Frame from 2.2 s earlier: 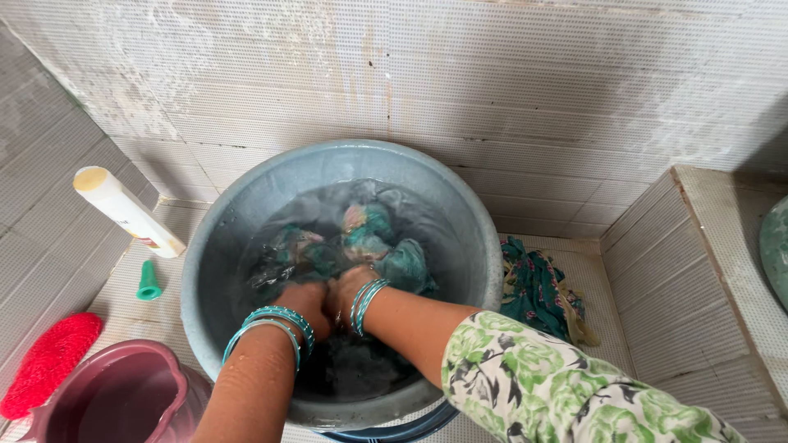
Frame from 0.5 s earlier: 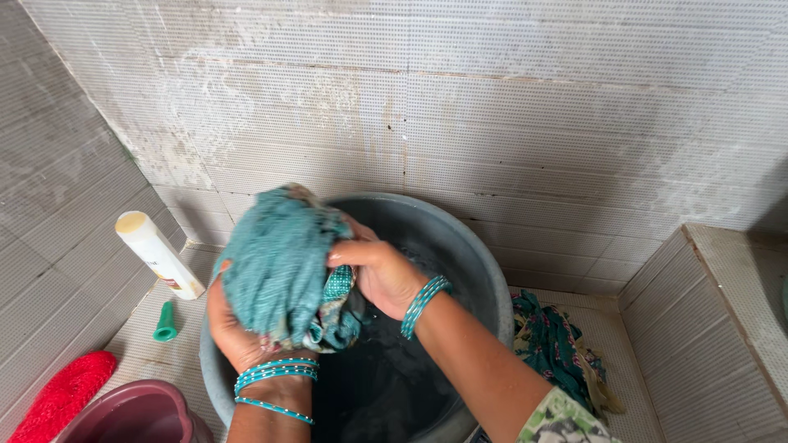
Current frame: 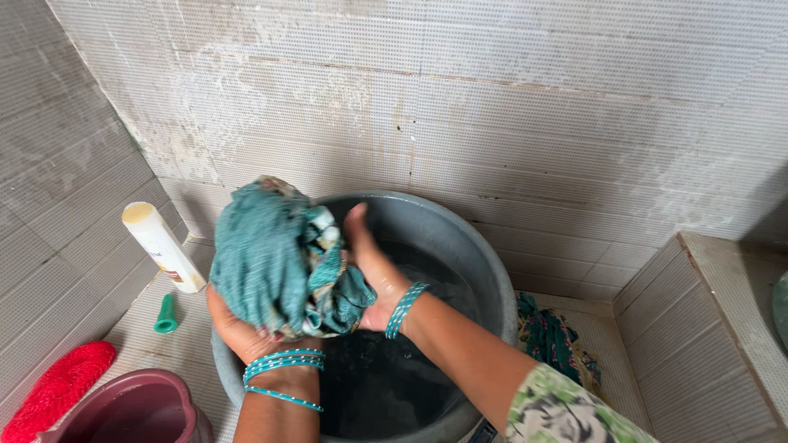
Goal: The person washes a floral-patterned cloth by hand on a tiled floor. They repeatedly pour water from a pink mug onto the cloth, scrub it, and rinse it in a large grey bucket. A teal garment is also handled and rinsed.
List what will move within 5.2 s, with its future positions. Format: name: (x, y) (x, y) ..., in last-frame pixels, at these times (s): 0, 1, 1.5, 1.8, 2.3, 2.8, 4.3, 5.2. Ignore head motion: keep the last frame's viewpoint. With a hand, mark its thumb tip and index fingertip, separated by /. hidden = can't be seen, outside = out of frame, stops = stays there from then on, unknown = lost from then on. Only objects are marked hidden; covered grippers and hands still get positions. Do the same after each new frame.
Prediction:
teal floral-patterned cloth: (288, 261) (333, 274) (335, 285) (342, 268) (538, 197) (555, 369) hidden hidden
left hand: (212, 263)/(244, 222) (321, 243)/(314, 241) (308, 250)/(312, 248) (317, 242)/(325, 237) (472, 252)/(411, 206) (480, 318)/(478, 293) outside outside
right hand: (361, 211)/(291, 258) (365, 213)/(324, 237) (357, 226)/(323, 254) (364, 204)/(332, 225) (636, 191)/(573, 158) (521, 433)/(521, 365) outside outside

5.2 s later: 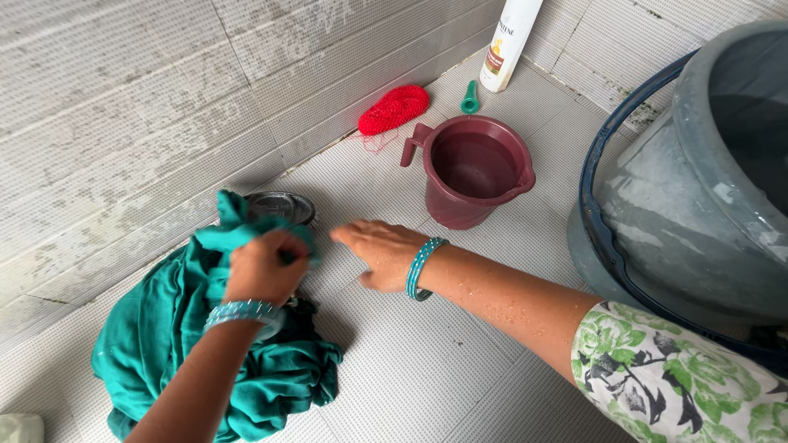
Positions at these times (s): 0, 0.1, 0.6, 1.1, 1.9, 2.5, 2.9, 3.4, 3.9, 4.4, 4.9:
plain teal garment: (209, 338) (210, 330) (256, 319) (328, 258) (435, 162) (528, 152) (425, 180) (428, 163) (429, 271) stops
dark pink plastic mug: (475, 170) (475, 170) (475, 170) (475, 170) (475, 170) (483, 172) (487, 173) (493, 175) (474, 168) (459, 168) (432, 182)
left hand: (303, 262)/(303, 253) (334, 245)/(337, 235) (285, 246)/(288, 202) (318, 208)/(296, 197) (388, 298)/(318, 191) (427, 280)/(419, 257) (325, 111)/(301, 82) (421, 67)/outside (429, 303)/(424, 293) (430, 282)/(412, 235) (426, 280)/(408, 244)
right hand: (361, 277)/(338, 236) (339, 286)/(329, 207) (348, 223)/(333, 222) (407, 104)/(397, 99) outside outside (556, 136)/(543, 106) (520, 158)/(520, 140) (507, 174)/(517, 181) (499, 180)/(504, 169) (474, 170)/(486, 162)

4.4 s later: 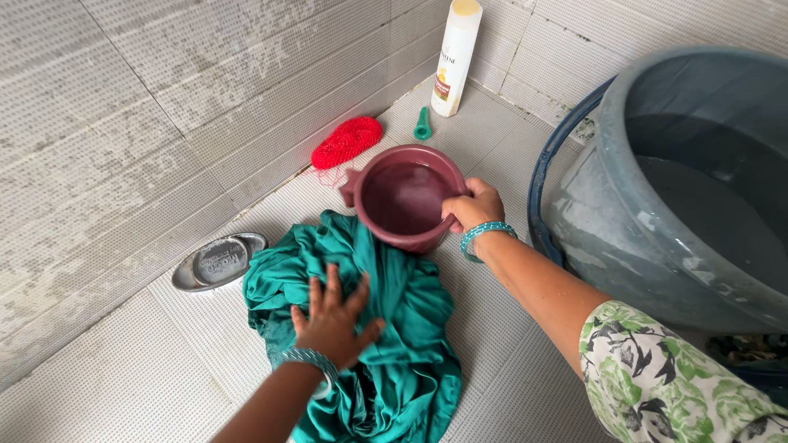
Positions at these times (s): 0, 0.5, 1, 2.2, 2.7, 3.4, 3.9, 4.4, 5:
dark pink plastic mug: (408, 199) (380, 216) (403, 202) (439, 211) (397, 214) (384, 125) (445, 92) outside outside
left hand: (385, 322)/(365, 273) (382, 321)/(362, 282) (390, 298)/(357, 250) (406, 423)/(435, 362) (381, 298)/(374, 302) (356, 278)/(371, 269) (397, 208)/(395, 203) (520, 148)/(520, 150) (544, 173)/(546, 170)
right hand: (446, 210)/(450, 198) (419, 203)/(430, 195) (434, 171)/(443, 165) (462, 173)/(464, 165) (408, 181)/(400, 174) (364, 149)/(360, 150) (486, 59)/(498, 44) outside outside

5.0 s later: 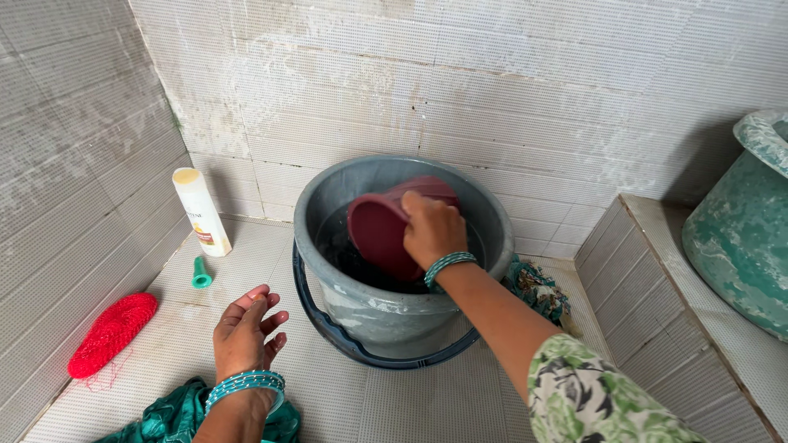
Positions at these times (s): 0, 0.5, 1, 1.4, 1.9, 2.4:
dark pink plastic mug: (396, 228) (379, 244) (388, 246) (381, 192) (165, 206) (134, 333)
left hand: (261, 298)/(266, 293) (247, 307)/(254, 298) (246, 301)/(255, 295) (259, 270)/(272, 268) (11, 265)/(68, 256) (61, 346)/(48, 350)
right hand: (413, 216)/(410, 212) (381, 271)/(390, 264) (417, 226)/(425, 225) (422, 161)/(428, 165) (225, 164)/(250, 165) (181, 305)/(196, 297)

